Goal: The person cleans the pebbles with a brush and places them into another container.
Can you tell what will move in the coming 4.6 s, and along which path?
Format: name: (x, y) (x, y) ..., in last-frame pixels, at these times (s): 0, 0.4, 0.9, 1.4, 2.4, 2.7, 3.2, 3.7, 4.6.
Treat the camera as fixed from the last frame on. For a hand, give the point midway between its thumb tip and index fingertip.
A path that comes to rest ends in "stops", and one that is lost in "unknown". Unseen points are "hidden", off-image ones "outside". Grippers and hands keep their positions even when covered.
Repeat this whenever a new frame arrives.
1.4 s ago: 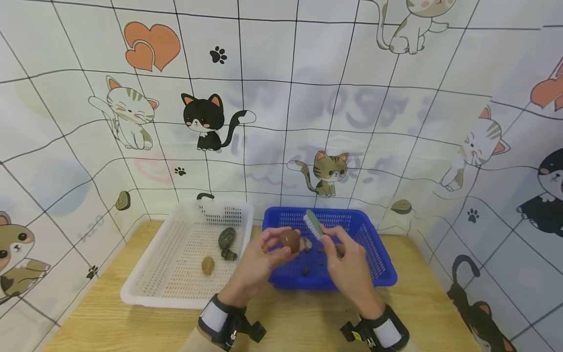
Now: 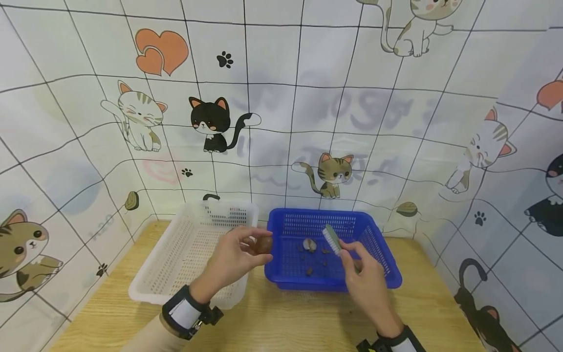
green scrub brush with white bristles: (339, 246) (338, 248) (342, 248) (344, 250) (347, 249) (348, 247) (351, 245) (358, 243) (364, 240)
reddish-brown pebble: (262, 243) (248, 235) (223, 224) (219, 232) (213, 248) stops
left hand: (275, 248) (259, 240) (233, 228) (220, 236) (224, 234) (236, 226) (280, 228) (316, 230) (317, 252)
right hand: (343, 248) (343, 250) (347, 249) (349, 252) (353, 250) (354, 249) (357, 247) (366, 245) (371, 243)

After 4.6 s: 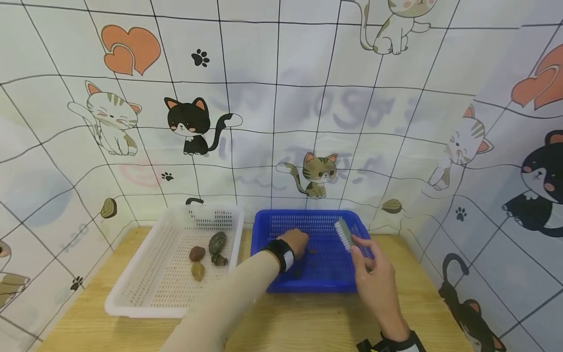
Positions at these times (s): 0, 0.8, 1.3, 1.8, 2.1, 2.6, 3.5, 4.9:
green scrub brush with white bristles: (349, 241) (347, 241) (344, 243) (338, 243) (333, 244) (309, 252) (305, 252) (299, 247)
pale gray pebble: hidden hidden (306, 236) (300, 228) (296, 234) (292, 237) (285, 241) hidden
left hand: (304, 253) (303, 253) (310, 242) (309, 231) (304, 237) (298, 252) (294, 243) (294, 237)
right hand: (356, 243) (354, 243) (350, 244) (344, 245) (338, 246) (314, 253) (311, 254) (304, 253)

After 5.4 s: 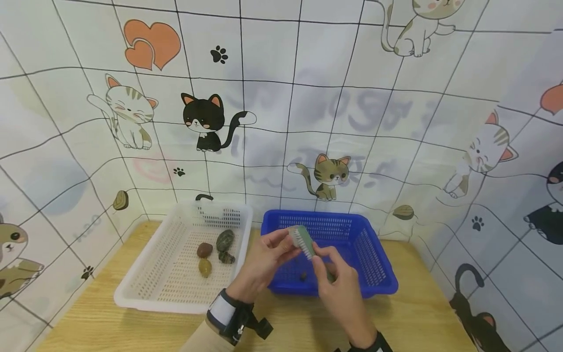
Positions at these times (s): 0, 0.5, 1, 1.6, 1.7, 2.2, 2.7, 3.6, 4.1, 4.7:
green scrub brush with white bristles: (310, 248) (312, 246) (307, 250) (307, 249) (306, 249) (311, 246) (310, 248) (313, 247) (326, 241) (328, 240)
pale gray pebble: (294, 236) (299, 244) (295, 239) (291, 234) (292, 235) (297, 239) (300, 250) (299, 247) (298, 238) (295, 234)
left hand: (299, 234) (304, 238) (299, 236) (300, 235) (299, 236) (303, 237) (306, 243) (306, 243) (303, 234) (299, 228)
right hand: (315, 254) (317, 251) (310, 254) (312, 255) (310, 256) (314, 253) (314, 252) (316, 252) (329, 246) (332, 244)

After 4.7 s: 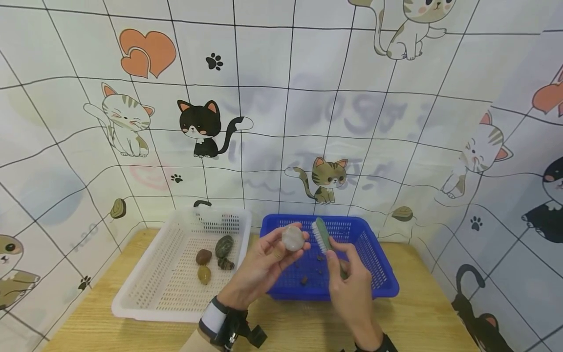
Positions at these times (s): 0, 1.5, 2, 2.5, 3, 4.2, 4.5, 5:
green scrub brush with white bristles: (326, 242) (321, 245) (313, 249) (306, 252) (308, 252) (305, 247) (302, 250) (307, 248)
right hand: (331, 247) (325, 250) (317, 253) (312, 255) (313, 255) (309, 251) (307, 254) (311, 250)

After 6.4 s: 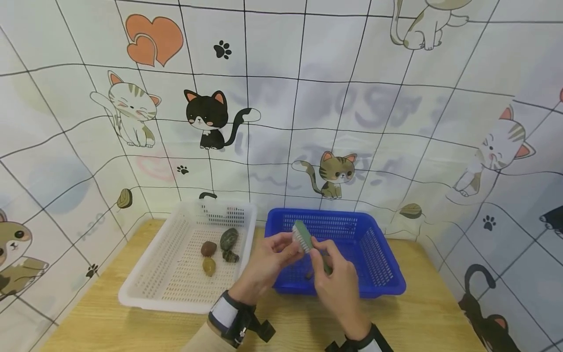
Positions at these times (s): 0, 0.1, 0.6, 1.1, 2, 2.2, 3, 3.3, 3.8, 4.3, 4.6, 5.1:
pale gray pebble: (297, 242) (298, 241) (297, 240) (296, 239) (294, 237) (287, 232) (289, 232) (297, 245) (296, 239) (299, 245) (297, 240) (295, 237)

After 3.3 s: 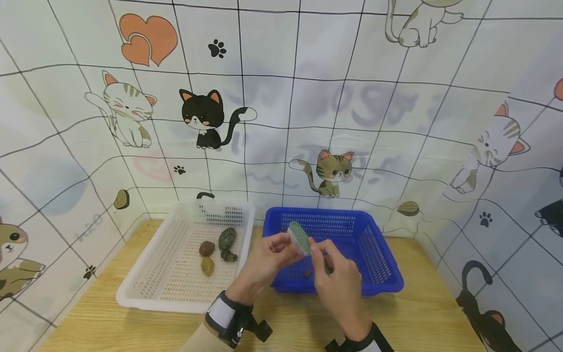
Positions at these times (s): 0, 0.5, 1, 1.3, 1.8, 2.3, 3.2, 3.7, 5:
green scrub brush with white bristles: (305, 244) (310, 243) (306, 244) (311, 242) (305, 244) (319, 239) (327, 236) (328, 236) (349, 245)
pale gray pebble: (295, 243) (293, 238) (296, 244) (294, 239) (292, 236) (290, 233) (282, 233) (267, 230) (193, 241)
left hand: (305, 240) (299, 235) (305, 241) (300, 237) (303, 240) (293, 229) (283, 225) (272, 226) (206, 253)
right hand: (315, 251) (318, 249) (316, 251) (320, 248) (315, 252) (326, 241) (336, 238) (336, 238) (358, 248)

